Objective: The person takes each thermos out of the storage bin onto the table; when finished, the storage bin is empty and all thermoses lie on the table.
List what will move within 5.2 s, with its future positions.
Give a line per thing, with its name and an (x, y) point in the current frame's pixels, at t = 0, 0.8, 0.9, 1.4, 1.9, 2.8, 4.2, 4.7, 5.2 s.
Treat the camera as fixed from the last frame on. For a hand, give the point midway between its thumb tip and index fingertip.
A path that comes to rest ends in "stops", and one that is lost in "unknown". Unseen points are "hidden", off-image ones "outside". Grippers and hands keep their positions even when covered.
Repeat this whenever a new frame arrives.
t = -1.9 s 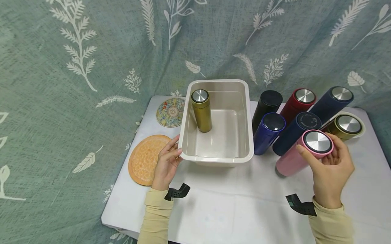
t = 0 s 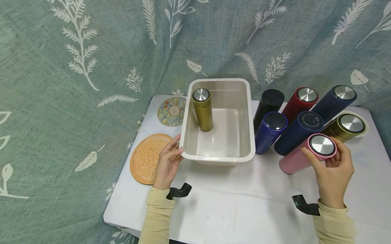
right hand: (308, 145) (310, 145) (310, 145) (320, 140) (319, 122) (250, 100) (200, 98) (198, 97) (193, 97)

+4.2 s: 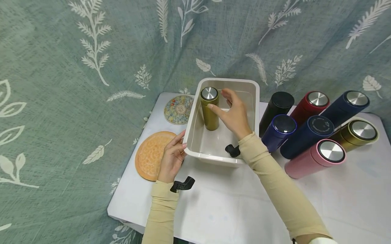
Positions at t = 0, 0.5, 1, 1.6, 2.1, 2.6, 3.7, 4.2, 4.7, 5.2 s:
gold thermos: (210, 109) (210, 109) (211, 109) (211, 110) (212, 110) (214, 110) (217, 110) (228, 106) (255, 118) (286, 144)
right hand: (209, 98) (206, 96) (201, 97) (203, 97) (205, 98) (205, 97) (209, 96) (222, 90) (253, 103) (296, 133)

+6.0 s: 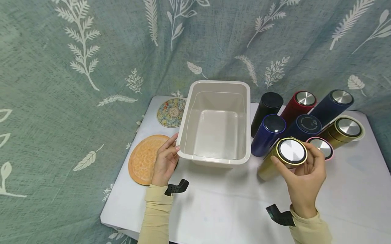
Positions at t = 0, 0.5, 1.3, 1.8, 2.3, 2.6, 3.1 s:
gold thermos: (279, 161) (272, 159) (267, 158) stops
right hand: (280, 152) (272, 152) (265, 151) stops

